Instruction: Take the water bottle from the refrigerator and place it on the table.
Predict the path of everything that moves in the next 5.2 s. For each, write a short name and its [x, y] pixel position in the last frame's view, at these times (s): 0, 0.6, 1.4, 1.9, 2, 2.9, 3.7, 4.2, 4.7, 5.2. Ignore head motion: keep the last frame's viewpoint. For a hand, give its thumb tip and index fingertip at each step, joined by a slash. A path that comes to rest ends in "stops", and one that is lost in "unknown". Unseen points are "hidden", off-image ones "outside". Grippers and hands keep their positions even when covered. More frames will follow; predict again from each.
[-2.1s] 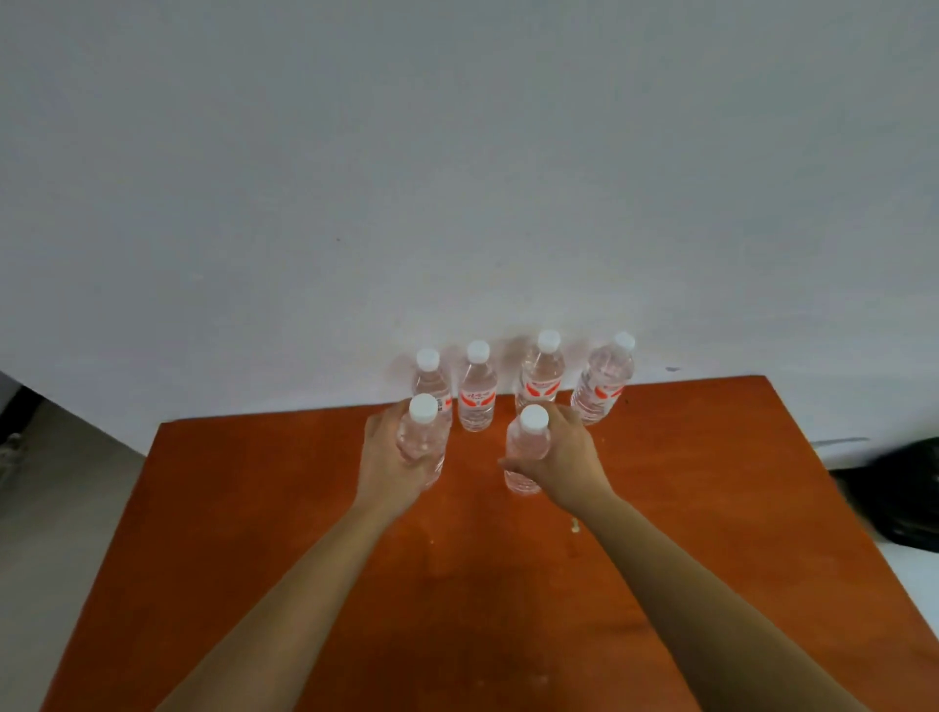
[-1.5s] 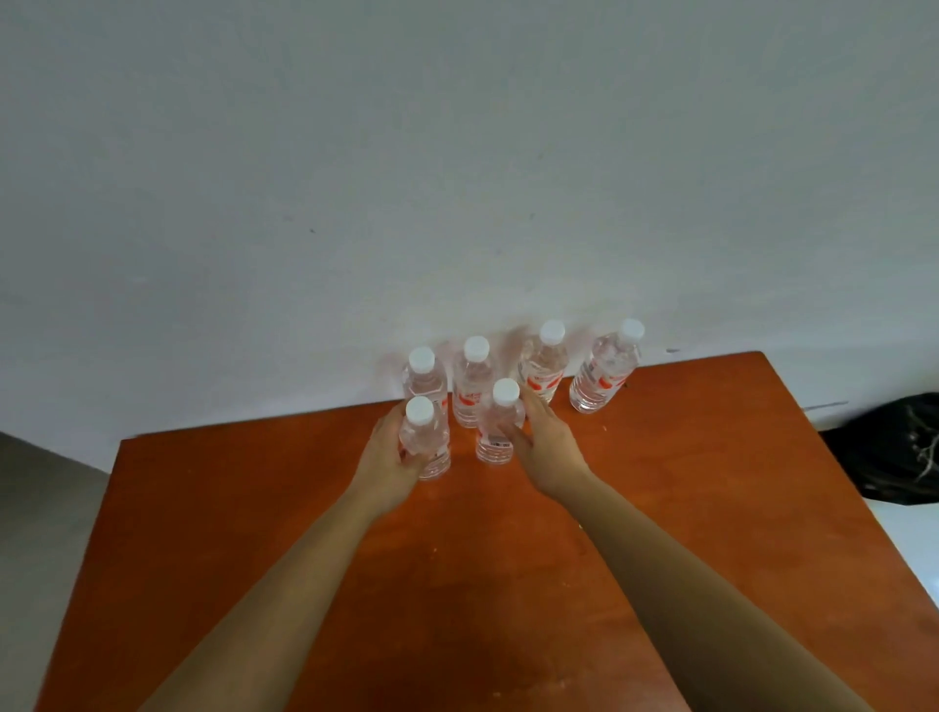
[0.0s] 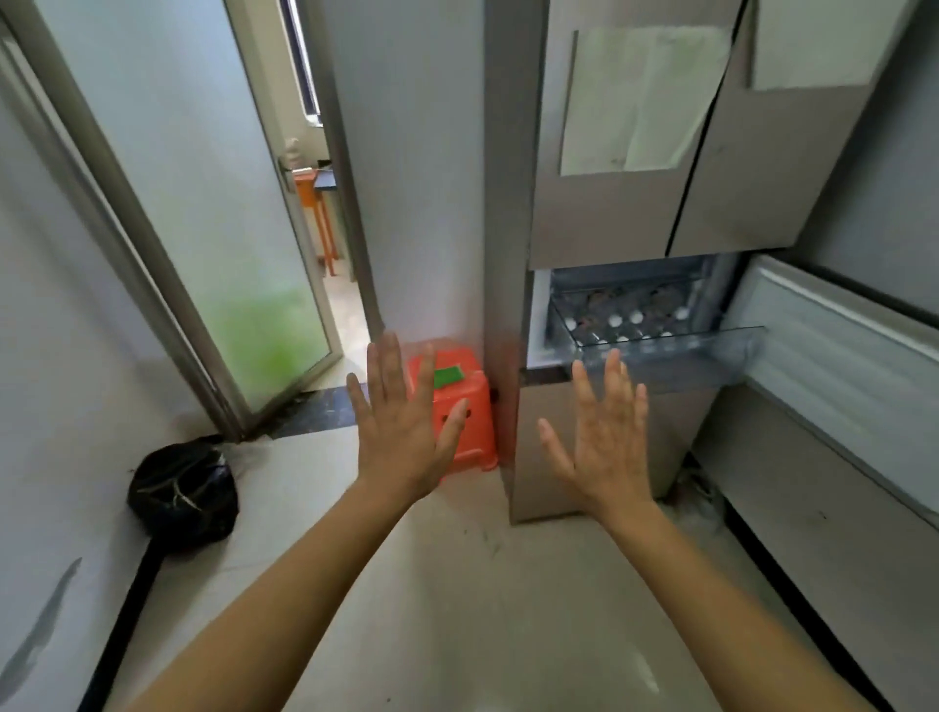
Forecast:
clear water bottle with white cap: hidden hidden [633, 294] [633, 294] [633, 294] [648, 289] [658, 307] [656, 283] [661, 256] [557, 436]
clear water bottle with white cap: hidden [648, 299] [648, 299] [660, 295] [662, 294] [686, 285] [710, 299] [713, 275] [693, 243] [578, 332]
left hand: [462, 401]/[427, 345] [687, 313]/[670, 274] [656, 317]/[641, 294] [627, 326]/[622, 297] [625, 326]/[626, 297] [655, 328]/[647, 314] [665, 320]/[639, 310] [661, 295]/[635, 283] [644, 275]/[610, 260] [511, 442]/[463, 434]
right hand: [547, 421]/[585, 364] [761, 336]/[804, 299] [685, 316]/[686, 293] [660, 321]/[638, 297] [662, 320]/[639, 302] [685, 315]/[686, 307] [694, 308]/[697, 303] [697, 301]/[695, 274] [655, 286]/[653, 245] [520, 383]/[507, 323]

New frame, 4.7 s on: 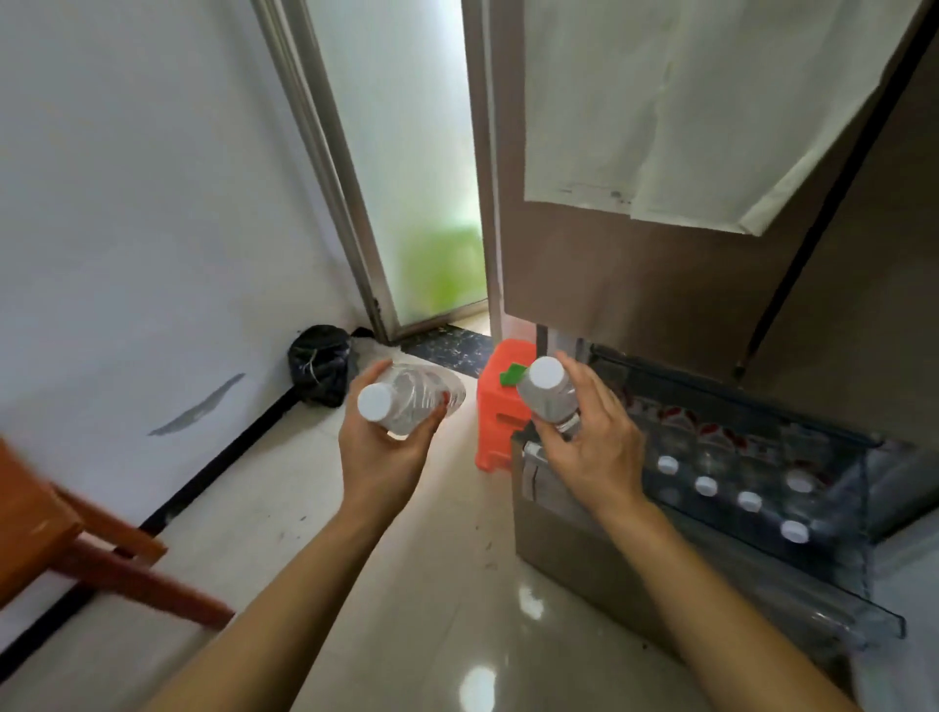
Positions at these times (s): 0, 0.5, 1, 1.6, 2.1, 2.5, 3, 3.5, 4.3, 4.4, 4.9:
clear water bottle with white cap: [409, 398] outside outside outside outside outside outside outside hidden hidden hidden
clear water bottle with white cap: [550, 393] [46, 467] outside outside outside outside outside outside hidden hidden hidden
left hand: [449, 404]/[394, 361] outside outside outside outside outside outside outside outside outside [383, 450]/[401, 376]
right hand: [532, 420]/[559, 356] [139, 468]/[140, 398] outside outside outside outside outside outside outside/[12, 518] [63, 571]/[108, 535] [437, 509]/[508, 489]

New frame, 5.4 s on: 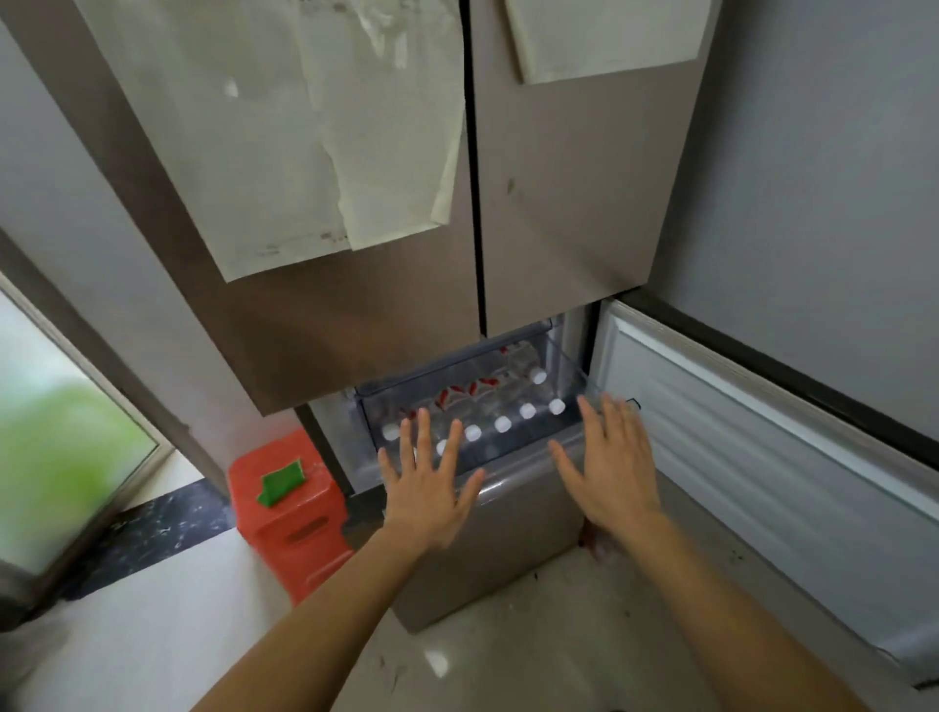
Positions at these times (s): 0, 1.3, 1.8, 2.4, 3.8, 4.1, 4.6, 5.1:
clear water bottle with white cap: [384, 415] [393, 424] [413, 421] [443, 416] [454, 414] [391, 431] outside hidden
clear water bottle with white cap: [528, 363] [531, 368] [532, 376] [554, 382] [530, 375] [477, 392] outside hidden
left hand: [479, 468]/[454, 418] [424, 419]/[404, 417] [456, 434]/[441, 430] [454, 410]/[449, 410] [480, 408]/[456, 393] [430, 411]/[371, 405] unknown
right hand: [555, 439]/[586, 394] [517, 398]/[513, 375] [531, 414]/[523, 401] [537, 376]/[538, 366] [517, 392]/[522, 353] [467, 418]/[457, 369] outside unknown

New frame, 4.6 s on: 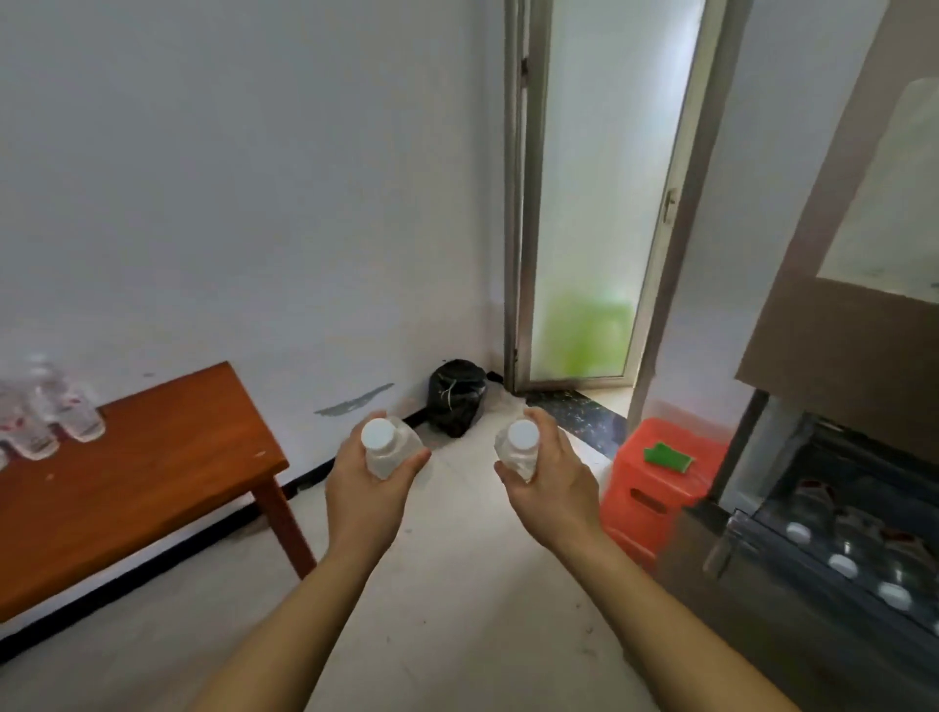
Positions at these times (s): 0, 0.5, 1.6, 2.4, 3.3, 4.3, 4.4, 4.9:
clear water bottle with white cap: [390, 446] outside outside outside outside hidden hidden hidden
clear water bottle with white cap: [518, 448] [33, 523] outside outside outside hidden hidden hidden
left hand: [427, 452]/[389, 416] outside outside outside outside [157, 407]/[189, 348] [232, 424]/[260, 362] [594, 509]/[625, 435]
right hand: [500, 463]/[524, 410] [43, 539]/[76, 479] outside outside outside [212, 463]/[241, 427] [265, 482]/[319, 457] [645, 620]/[775, 634]

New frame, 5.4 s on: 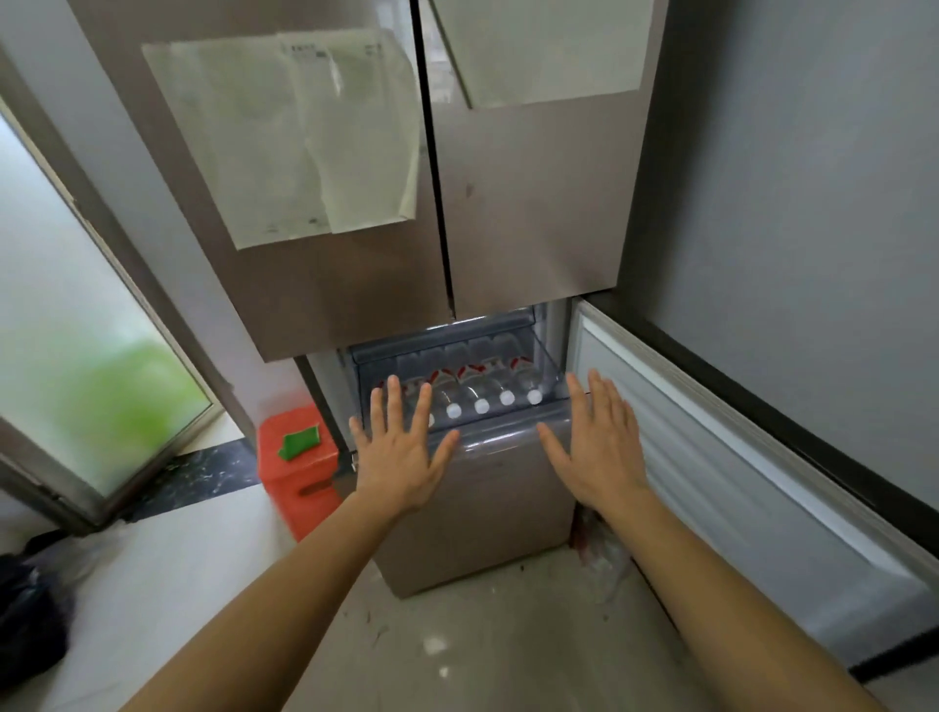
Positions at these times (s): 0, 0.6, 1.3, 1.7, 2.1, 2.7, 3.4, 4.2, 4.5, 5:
clear water bottle with white cap: [420, 393] [420, 393] [420, 415] [422, 429] [417, 406] [420, 416] [398, 398] [94, 648] outside hidden
clear water bottle with white cap: [474, 385] [474, 385] [476, 396] [478, 402] [478, 379] [491, 406] [477, 383] [286, 517] outside hidden
left hand: [454, 429]/[424, 382] [452, 382]/[432, 359] [446, 417]/[436, 413] [443, 434]/[438, 439] [430, 399]/[415, 386] [436, 393]/[409, 379] [423, 387]/[393, 363] [129, 626]/outside unknown
right hand: [543, 424]/[576, 370] [496, 375]/[503, 360] [481, 415]/[468, 397] [485, 433]/[474, 417] [480, 380]/[479, 371] [473, 396]/[490, 373] [467, 380]/[469, 356] [240, 543]/[256, 454] outside unknown

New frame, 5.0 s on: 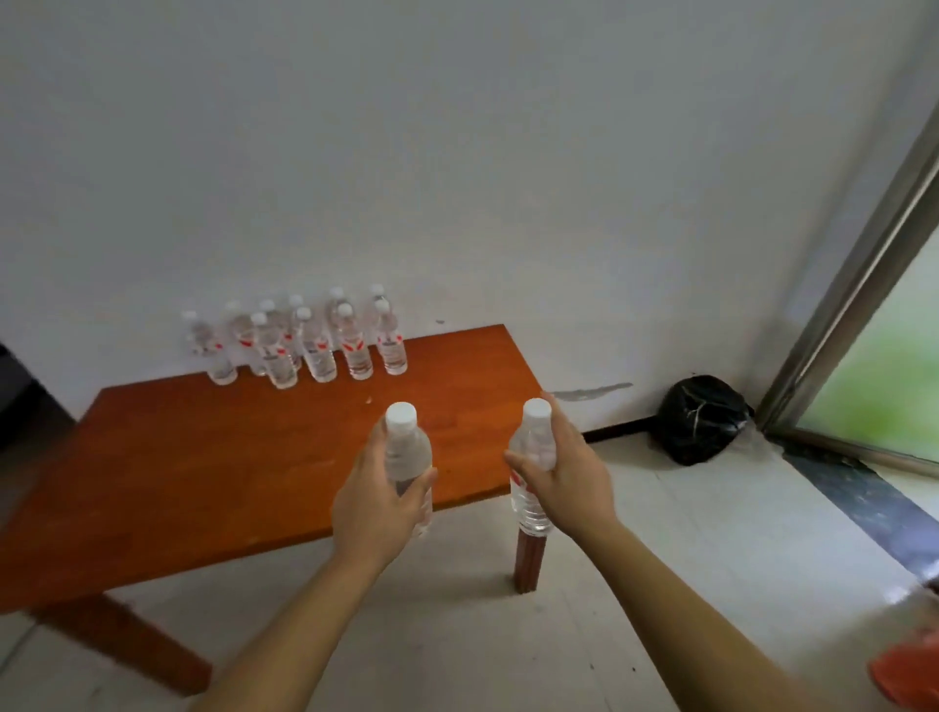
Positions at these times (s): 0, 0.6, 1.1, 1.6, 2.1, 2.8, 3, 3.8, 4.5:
clear water bottle with white cap: [408, 465] [242, 364] [171, 349] [183, 355] [165, 338] hidden hidden hidden hidden
clear water bottle with white cap: [533, 465] [337, 342] [242, 343] [216, 348] [201, 335] hidden hidden hidden hidden
left hand: [437, 469]/[390, 412] [266, 359]/[224, 339] [187, 349]/[166, 334] [192, 357]/[180, 343] [175, 329]/[165, 319] [419, 326]/[423, 280] [570, 412]/[588, 350] outside unknown
right hand: [502, 448]/[547, 387] [316, 339]/[339, 317] [221, 349]/[240, 326] [211, 350]/[228, 335] [199, 332]/[219, 315] [473, 381]/[527, 357] [654, 504]/[757, 507] unknown

